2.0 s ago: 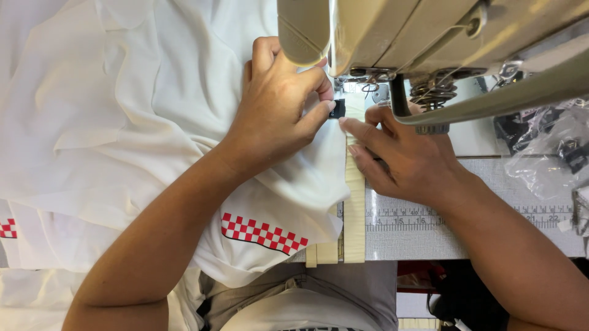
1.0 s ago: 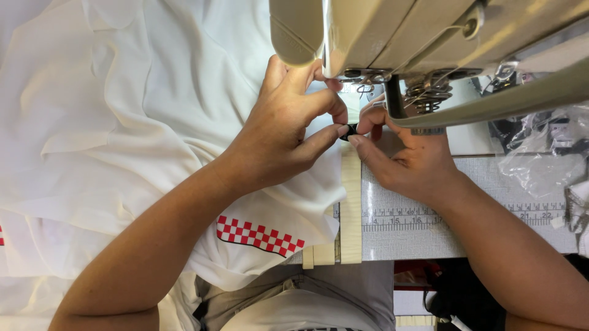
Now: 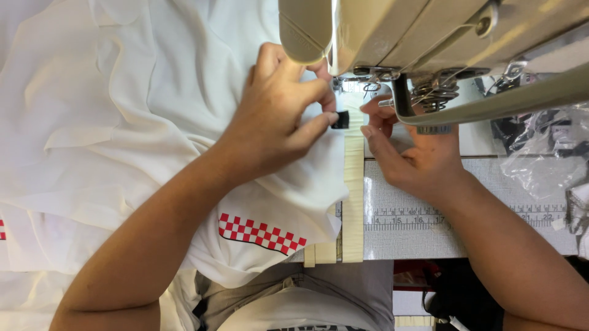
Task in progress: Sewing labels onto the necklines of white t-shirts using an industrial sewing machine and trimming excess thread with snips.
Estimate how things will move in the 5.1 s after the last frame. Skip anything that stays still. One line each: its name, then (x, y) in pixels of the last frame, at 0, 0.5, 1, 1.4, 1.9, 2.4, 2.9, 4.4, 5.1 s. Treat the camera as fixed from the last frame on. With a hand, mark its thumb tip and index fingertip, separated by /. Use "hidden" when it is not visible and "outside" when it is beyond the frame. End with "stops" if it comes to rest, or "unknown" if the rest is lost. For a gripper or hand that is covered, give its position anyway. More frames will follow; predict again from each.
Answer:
white t-shirt with red checkered print: (172, 118) (169, 117) (173, 119) (174, 120) (176, 120) (179, 119) (172, 118) (163, 139) (154, 141)
small black label: (341, 120) (335, 99) (336, 101) (336, 105) (336, 98) (338, 96) (340, 93) (338, 100) (336, 109)
left hand: (335, 117)/(328, 110) (324, 92)/(317, 93) (323, 92)/(317, 95) (323, 99)/(319, 97) (323, 88)/(318, 89) (323, 87)/(318, 85) (322, 109)/(331, 104) (322, 116)/(320, 128) (312, 125)/(315, 131)
right hand: (368, 132)/(371, 117) (362, 138)/(343, 122) (362, 141)/(343, 124) (361, 142)/(343, 126) (360, 142)/(342, 124) (360, 141)/(345, 123) (362, 140)/(347, 124) (357, 142)/(350, 139) (353, 151)/(345, 146)

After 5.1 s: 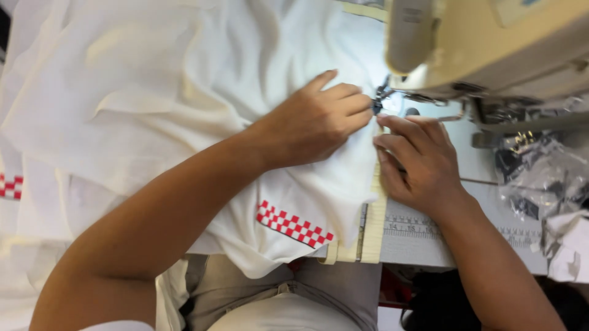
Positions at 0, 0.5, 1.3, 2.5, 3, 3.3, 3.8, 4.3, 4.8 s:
white t-shirt with red checkered print: (207, 109) (242, 96) (244, 97) (235, 105) (203, 116) (212, 102) (203, 97) (207, 96) (214, 92)
small black label: (376, 107) (385, 103) (387, 102) (389, 81) (349, 101) (354, 95) (351, 93) (346, 93) (352, 99)
left hand: (355, 116)/(355, 123) (361, 118)/(374, 109) (358, 117)/(376, 108) (354, 110)/(378, 92) (342, 81)/(357, 63) (346, 84)/(349, 81) (352, 88)/(356, 81) (349, 69)/(351, 86) (354, 81)/(354, 84)
right hand: (384, 144)/(378, 140) (393, 148)/(382, 136) (395, 144)/(385, 134) (401, 142)/(399, 133) (399, 143)/(398, 139) (406, 139)/(402, 139) (360, 97)/(354, 101) (367, 96)/(355, 102) (371, 98)/(361, 101)

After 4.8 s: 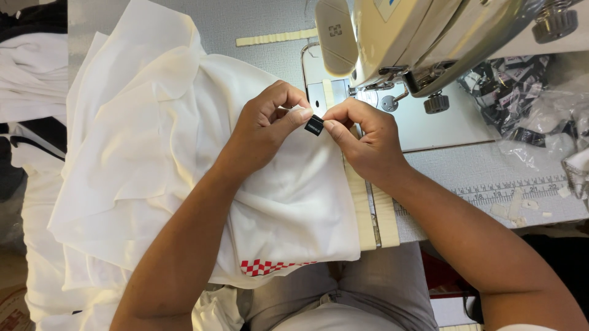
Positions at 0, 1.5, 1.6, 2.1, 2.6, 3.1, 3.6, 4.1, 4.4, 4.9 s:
white t-shirt with red checkered print: (196, 156) (188, 162) (197, 155) (204, 156) (186, 171) (182, 178) stops
small black label: (314, 125) (310, 122) (315, 118) (321, 105) (312, 110) (306, 122) stops
black thread snips: hidden hidden hidden hidden outside (347, 119) (342, 123) stops
left hand: (308, 111)/(310, 113) (308, 124)/(308, 117) (313, 121)/(312, 117) (312, 101)/(298, 88) (303, 117)/(315, 103) (303, 125)/(310, 114) stops
right hand: (331, 119)/(324, 124) (338, 136)/(338, 141) (353, 144)/(349, 145) outside outside (329, 125)/(344, 116) (324, 125)/(357, 128) stops

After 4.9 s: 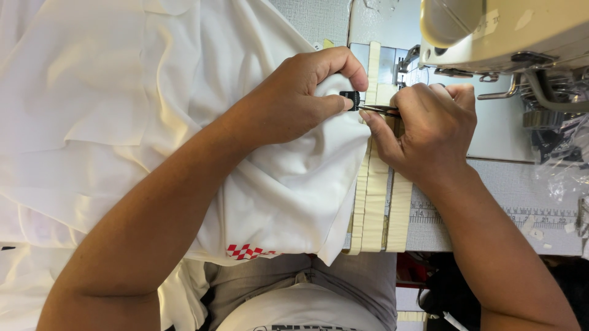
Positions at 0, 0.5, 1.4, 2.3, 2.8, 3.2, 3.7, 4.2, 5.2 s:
left hand: (346, 102)/(359, 92) (344, 102)/(359, 94) (343, 107)/(360, 99) (344, 107)/(362, 96) (343, 109)/(360, 97) (346, 110)/(364, 98) stops

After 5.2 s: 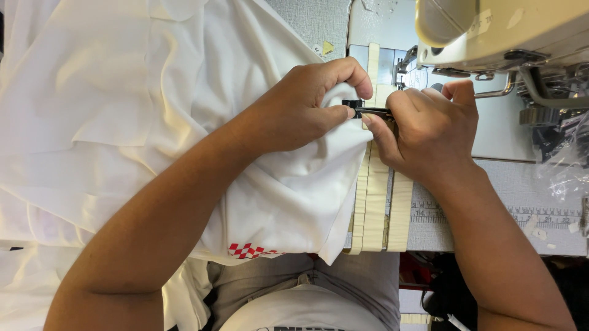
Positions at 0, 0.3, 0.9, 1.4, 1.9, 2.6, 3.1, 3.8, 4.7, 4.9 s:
white t-shirt with red checkered print: (174, 131) (173, 133) (174, 132) (181, 127) (204, 99) (200, 98) (204, 103) (186, 100) stops
small black label: (353, 108) (353, 104) (353, 103) (354, 95) (388, 88) (379, 93) (373, 96) (359, 82) (363, 96) (366, 105)
black thread snips: (383, 112) (390, 112) (385, 114) (385, 123) (421, 106) (412, 115) (412, 127) (369, 144) (375, 143) (379, 141)
left hand: (344, 112)/(364, 99) (344, 106)/(361, 94) (343, 106)/(363, 94) (350, 98)/(364, 87) (388, 96)/(387, 88) (379, 89)/(374, 94) (372, 103)/(375, 93) (361, 69)/(372, 75) (368, 81)/(379, 86) (370, 91)/(381, 96)
right hand: (371, 109)/(406, 128) (373, 111)/(409, 125) (370, 111)/(408, 129) (372, 124)/(406, 136) (385, 101)/(391, 110) (382, 107)/(387, 120) (385, 112)/(383, 106) (378, 125)/(338, 145) (387, 121)/(347, 146) (389, 118)/(356, 146)

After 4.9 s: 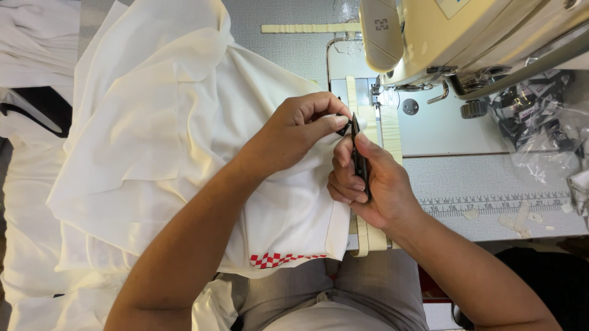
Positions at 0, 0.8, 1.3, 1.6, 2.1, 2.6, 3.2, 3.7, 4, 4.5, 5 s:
small black label: (343, 128) (347, 123) (342, 125) (330, 133) (334, 122) hidden hidden hidden hidden hidden hidden
black thread snips: (359, 154) (386, 127) (387, 128) (384, 133) (377, 153) (346, 185) (360, 134) (360, 136) (360, 133) (365, 130) (360, 138)
left hand: (344, 117)/(354, 120) (340, 128)/(342, 121) (335, 124)/(336, 128) (331, 118)/(342, 116) (324, 116)/(331, 114) (316, 124)/(327, 111) (320, 133)/(341, 105) stops
right hand: (364, 135)/(341, 162) (355, 128)/(350, 127) (359, 129)/(354, 131) (354, 137)/(352, 138) (349, 143)/(350, 147) (325, 183)/(325, 170) (343, 136)/(356, 127) (342, 139)/(360, 140) (343, 136)/(360, 139) (347, 134)/(361, 131) (343, 138)/(351, 145)

